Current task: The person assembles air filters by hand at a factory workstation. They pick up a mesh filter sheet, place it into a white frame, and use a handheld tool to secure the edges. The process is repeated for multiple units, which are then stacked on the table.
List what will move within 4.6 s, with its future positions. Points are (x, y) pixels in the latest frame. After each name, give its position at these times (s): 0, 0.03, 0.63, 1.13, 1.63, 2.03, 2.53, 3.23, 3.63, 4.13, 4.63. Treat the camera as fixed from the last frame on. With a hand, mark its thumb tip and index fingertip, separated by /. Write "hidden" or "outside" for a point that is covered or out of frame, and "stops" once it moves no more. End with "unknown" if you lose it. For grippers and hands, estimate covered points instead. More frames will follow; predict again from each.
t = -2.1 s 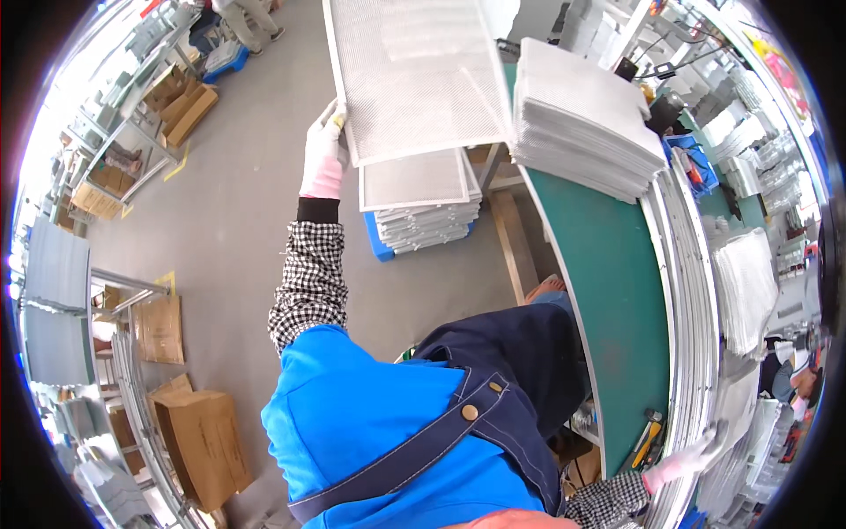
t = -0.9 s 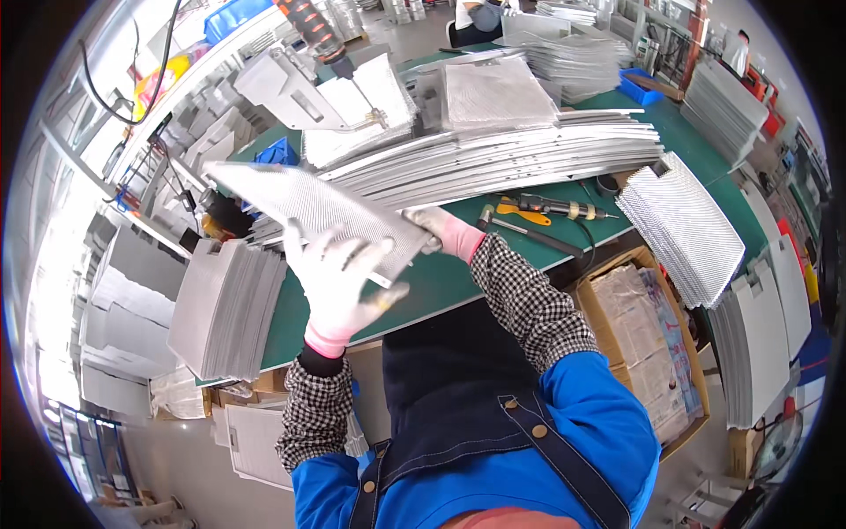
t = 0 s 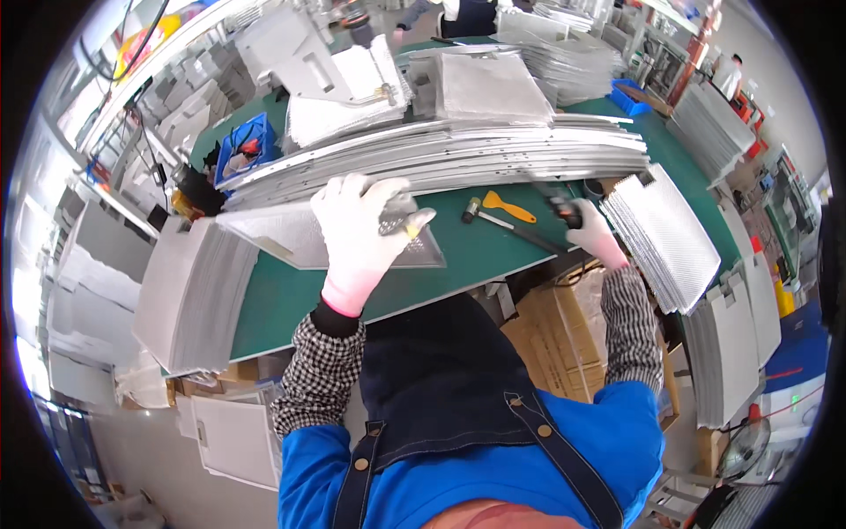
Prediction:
black corded electric screwdriver: (566, 210) (579, 206) (546, 82) (443, 72) (398, 92) (420, 79) (453, 68) (454, 70) (454, 68) (430, 82) (425, 80)
left hand: (432, 222)/(414, 190) (431, 218)/(412, 185) (453, 206)/(426, 193) (454, 217)/(441, 215) (451, 213)/(442, 213) (457, 220)/(440, 201) (442, 220)/(437, 202) (445, 224)/(438, 209) stops
right hand: (573, 227)/(572, 204) (582, 227)/(585, 205) (607, 42)/(483, 82) outside/(376, 66) outside/(329, 78) outside/(350, 69) outside/(376, 52) outside/(369, 62) outside/(364, 61) outside/(346, 78) outside/(337, 74)

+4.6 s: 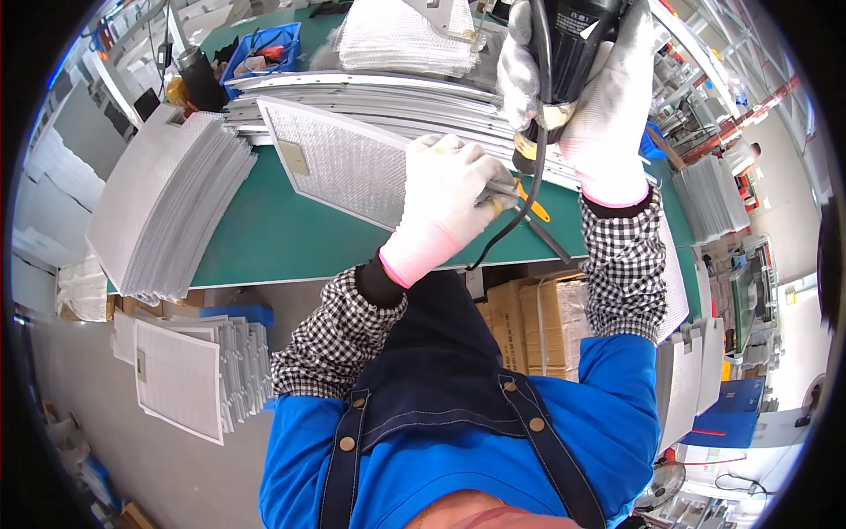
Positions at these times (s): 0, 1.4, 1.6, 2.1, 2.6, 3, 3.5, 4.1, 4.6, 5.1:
white-framed mesh filter: (366, 168) (420, 171) (415, 172) (429, 170) (441, 176) (440, 170) (415, 167) (387, 165) (377, 162) (377, 157)
black corded electric screwdriver: (562, 63) (622, 205) (556, 208) (541, 210) (547, 210) (547, 210) (547, 210) (533, 200) (700, 141) (642, 62)
left hand: (499, 203)/(500, 181) (522, 199)/(523, 194) (512, 203)/(514, 195) (525, 191)/(515, 192) (517, 201)/(519, 174) (499, 198)/(505, 147) (497, 208)/(481, 158) (489, 200)/(476, 184) (498, 195)/(502, 174) (504, 199)/(510, 188)
right hand: (651, 10)/(522, 13) (675, 205)/(623, 193) (569, 215)/(570, 217) (513, 207)/(540, 178) (538, 287)/(542, 281) (564, 268)/(569, 269) (590, 252)/(593, 252) (529, 214)/(527, 189) (689, 110)/(639, 61) (558, 59)/(522, 47)

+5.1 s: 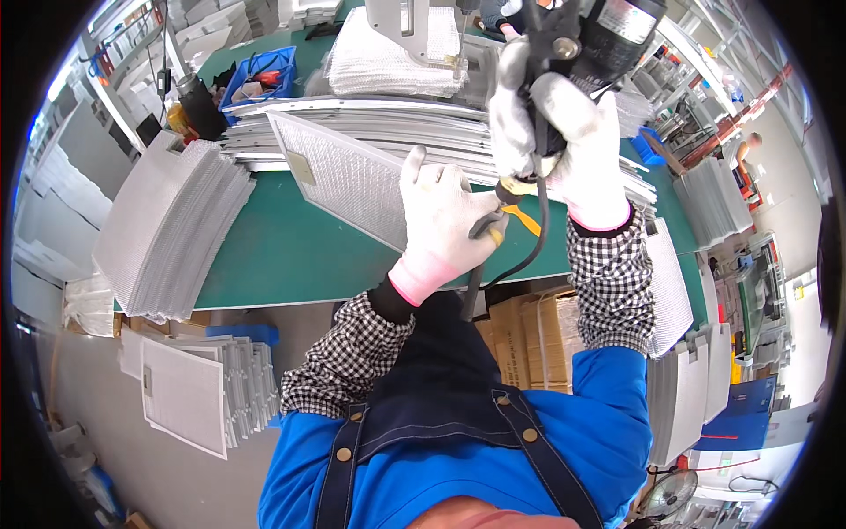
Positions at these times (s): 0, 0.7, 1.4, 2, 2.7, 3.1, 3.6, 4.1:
white-framed mesh filter: (369, 183) (373, 184) (366, 190) (327, 279) (417, 274) (419, 274) (414, 276) (419, 172)
black corded electric screwdriver: (571, 86) (515, 61) (725, 120) (551, 224) (551, 222) (551, 222) (551, 222) hidden
hanging screwdriver with gray screw feeder: (410, 24) (410, 24) (410, 24) (410, 24) (410, 24) (416, 45) (423, 109) (462, 4)
left hand: (494, 219)/(500, 207) (490, 226)/(503, 201) (476, 213)/(465, 192) (199, 271)/(218, 258) (333, 235)/(340, 224) (397, 241)/(409, 220) (404, 250)/(401, 230) (281, 136)/(275, 131)
right hand: (528, 80)/(494, 70) (484, 133)/(439, 105) (599, 37)/(482, 29) (534, 227)/(548, 216) (529, 104)/(528, 79) outside outside (584, 196)/(576, 167)

